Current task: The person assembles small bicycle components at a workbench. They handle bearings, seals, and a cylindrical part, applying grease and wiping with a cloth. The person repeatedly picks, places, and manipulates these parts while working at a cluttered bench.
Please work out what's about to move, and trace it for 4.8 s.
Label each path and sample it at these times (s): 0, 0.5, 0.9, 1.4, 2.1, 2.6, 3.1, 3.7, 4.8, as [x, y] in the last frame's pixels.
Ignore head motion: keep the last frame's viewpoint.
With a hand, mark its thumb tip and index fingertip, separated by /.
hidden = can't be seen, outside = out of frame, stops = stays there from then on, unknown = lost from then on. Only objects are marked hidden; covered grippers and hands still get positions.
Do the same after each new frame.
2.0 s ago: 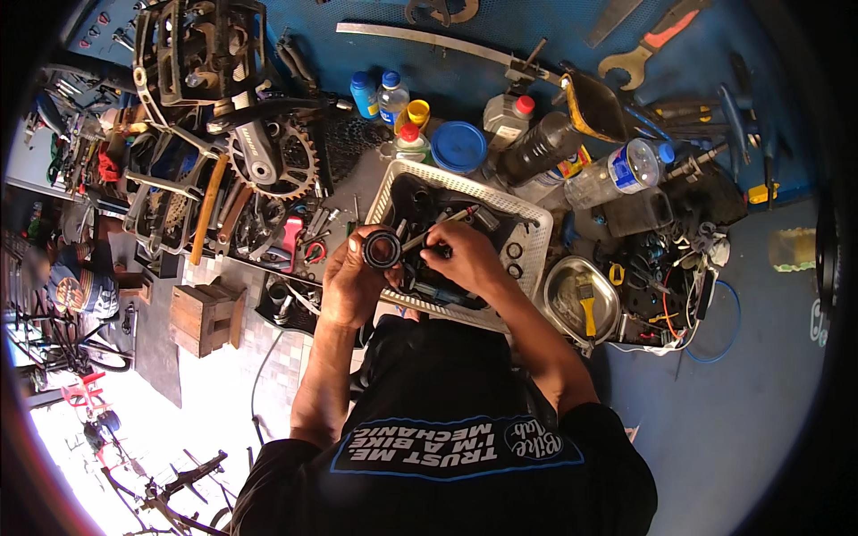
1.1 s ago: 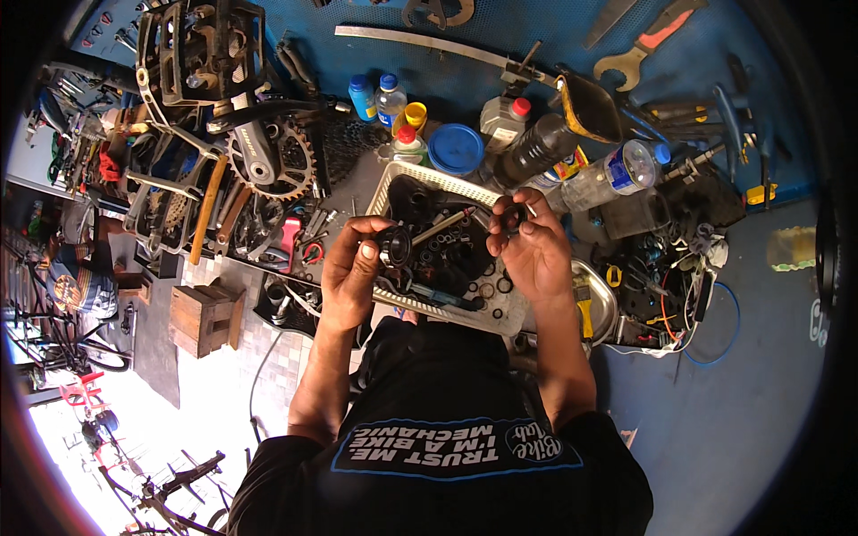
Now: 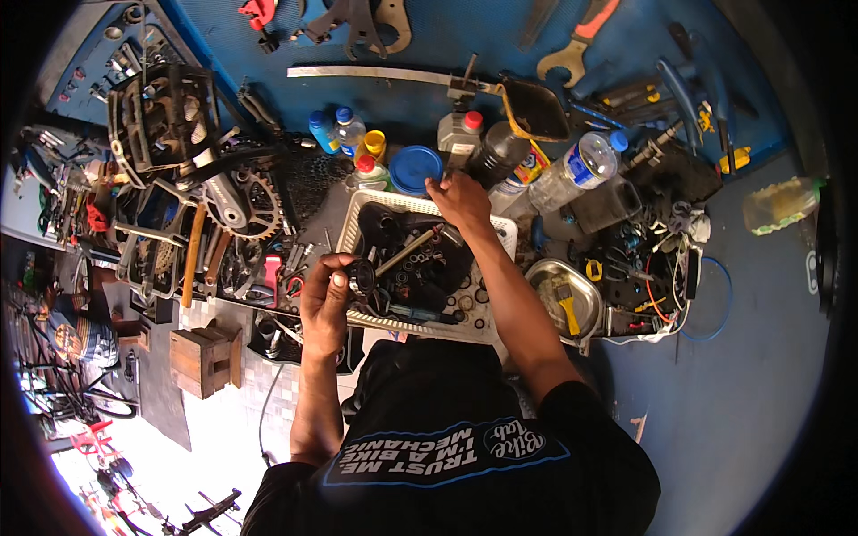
round blue grease tub lid: [416, 169] [409, 160] [387, 148] stops
left hand: [336, 272]/[351, 261] [338, 275]/[351, 264] [336, 278]/[349, 266] [340, 279]/[352, 267] [338, 276]/[353, 265] [356, 277]/[358, 251] [368, 288]/[356, 260] [338, 251]/[355, 254] [345, 265]/[365, 246]
right hand: [428, 182]/[447, 189] [434, 163]/[429, 168] [426, 205]/[426, 181] [427, 209]/[425, 186] [414, 259]/[395, 237] [416, 309]/[380, 273] [442, 291]/[382, 271] [417, 278]/[367, 275] [405, 260]/[387, 247]

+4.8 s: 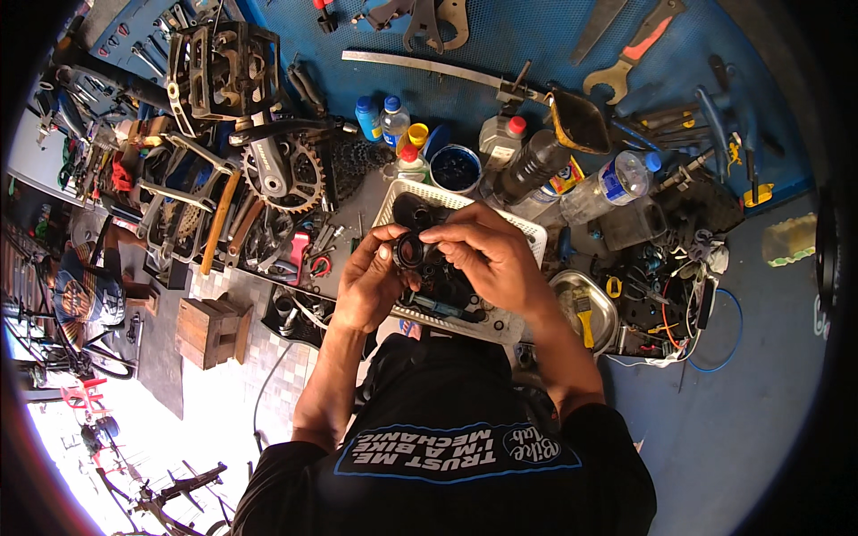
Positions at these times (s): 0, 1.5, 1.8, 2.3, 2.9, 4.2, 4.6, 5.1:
black bottom bracket bearing cup: [409, 251] [412, 267] [413, 262] [411, 256] [410, 273] [435, 244] [456, 254] [463, 233]
left hand: [382, 247]/[403, 231] [394, 267]/[403, 238] [397, 263]/[405, 235] [422, 288]/[406, 226] [410, 298]/[402, 245] [416, 251]/[417, 238] [433, 258]/[436, 250] [450, 234]/[450, 227]
right hand: [444, 248]/[429, 232] [432, 257]/[423, 244] [433, 260]/[421, 247] [426, 273]/[433, 225] [414, 304]/[420, 249] [436, 273]/[440, 226] [465, 226]/[450, 272] [473, 236]/[466, 237]

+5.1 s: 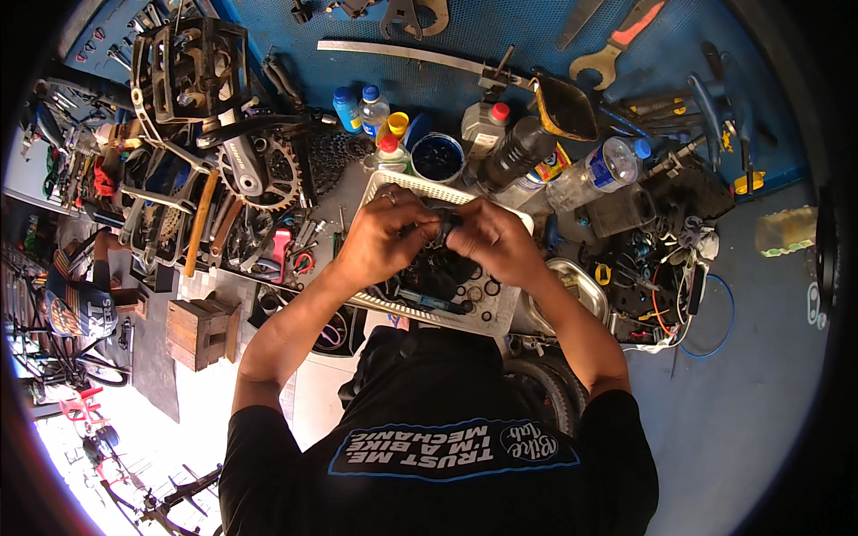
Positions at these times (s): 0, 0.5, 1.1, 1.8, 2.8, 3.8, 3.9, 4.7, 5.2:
black bottom bracket bearing cup: [446, 225] [469, 239] [462, 252] hidden hidden hidden hidden hidden hidden
black bottom bracket bearing cup: hidden hidden hidden [396, 244] [419, 263] [430, 261] [426, 260] [427, 263] [380, 242]
blue grease syringe: [424, 299] [424, 299] [424, 299] [482, 238] [500, 274] [491, 278] [494, 277] [487, 279] [489, 215]
left hand: [433, 227]/[432, 220] [454, 237]/[456, 230] [448, 266]/[449, 240] [376, 255]/[388, 221] [400, 280]/[406, 237] [401, 263]/[420, 241] [396, 260]/[415, 239] [396, 261]/[415, 243] [356, 243]/[373, 220]
right hand: [456, 229]/[449, 230] [466, 249]/[468, 235] [468, 268]/[475, 246] [485, 243]/[471, 233] [624, 225]/[548, 271] [603, 221]/[541, 278] [607, 222]/[547, 277] [589, 214]/[530, 272] [473, 233]/[478, 186]

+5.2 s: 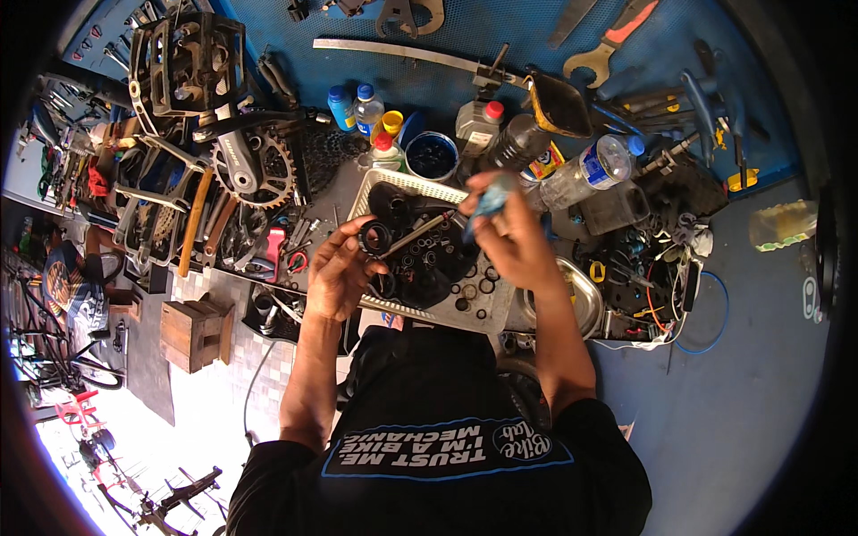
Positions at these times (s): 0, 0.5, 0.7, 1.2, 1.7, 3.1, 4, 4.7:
black bottom bracket bearing cup: [375, 239] [352, 246] [356, 246] [368, 250] [368, 257] [373, 246] [369, 248] [389, 208]
blue grease syringe: [485, 208] [435, 282] [422, 302] stops
left hand: [352, 240]/[369, 217] [332, 249]/[342, 226] [338, 251]/[348, 229] [350, 252]/[358, 230] [349, 257]/[358, 236] [367, 265]/[364, 230] [350, 226]/[365, 238] [383, 226]/[376, 197]
right hand: [468, 229]/[473, 182] [439, 296]/[436, 275] [428, 315]/[424, 297] [430, 201]/[438, 162] [429, 198]/[433, 173] [428, 286]/[386, 249] [423, 254]/[377, 247] [433, 297]/[404, 232]

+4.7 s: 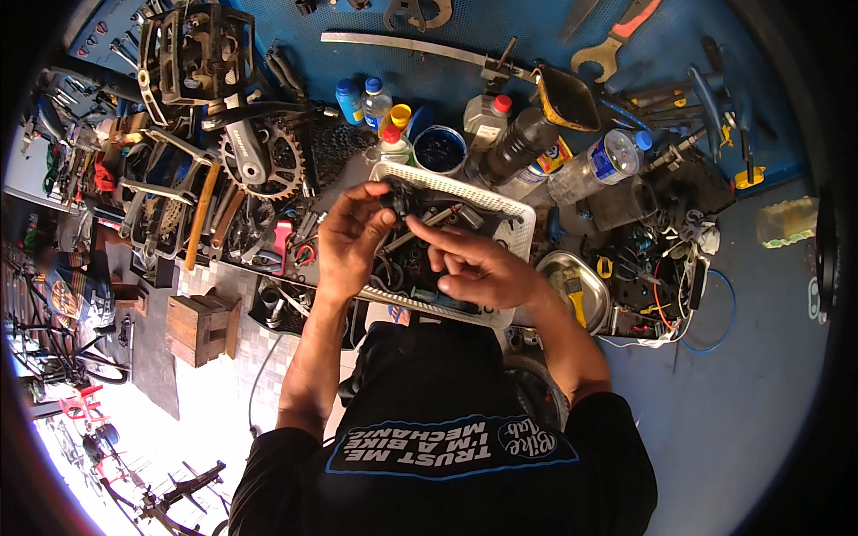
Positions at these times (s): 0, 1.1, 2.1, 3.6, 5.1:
black bottom bracket bearing cup: [398, 200] [374, 239] [366, 245] [403, 254] [422, 237]
black bearing dust cap: hidden hidden [437, 258] [411, 250] [422, 237]
left hand: [392, 217]/[385, 188] [367, 240]/[366, 223] [350, 245]/[356, 228] [397, 273]/[393, 236] [409, 244]/[413, 223]
right hand: [441, 289]/[413, 224] [498, 241]/[494, 227] [429, 264]/[427, 252] [418, 256]/[417, 244] [431, 263]/[432, 218]

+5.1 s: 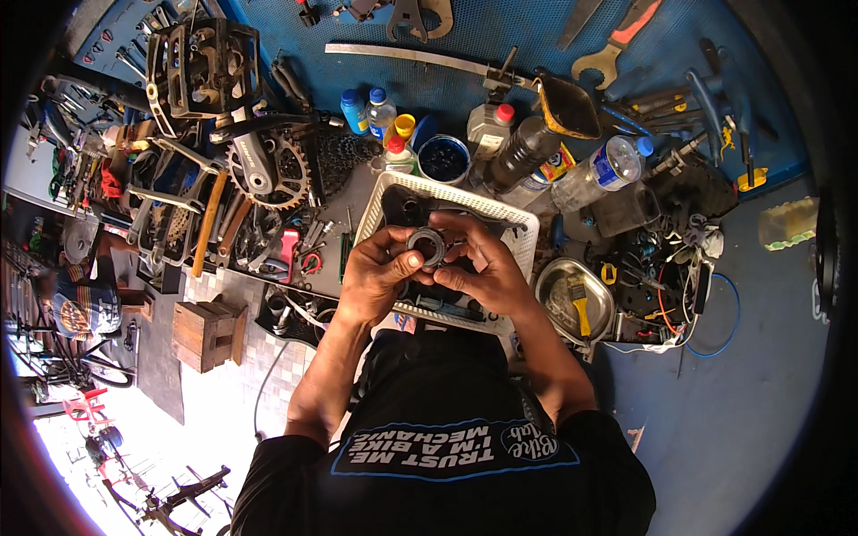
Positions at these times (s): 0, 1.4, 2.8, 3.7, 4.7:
black bottom bracket bearing cup: [426, 247] [441, 247] [481, 222] [472, 222] [463, 203]
black bearing dust cap: [426, 247] [441, 242] [472, 220] [464, 221] [455, 201]
left hand: [414, 253]/[418, 233] [436, 270]/[431, 233] [462, 225]/[466, 209] [450, 223]/[451, 214] [443, 201]/[444, 196]
right hand: [435, 272]/[437, 229] [450, 260]/[448, 231] [487, 240]/[496, 206] [481, 197]/[454, 231] [470, 220]/[469, 196]

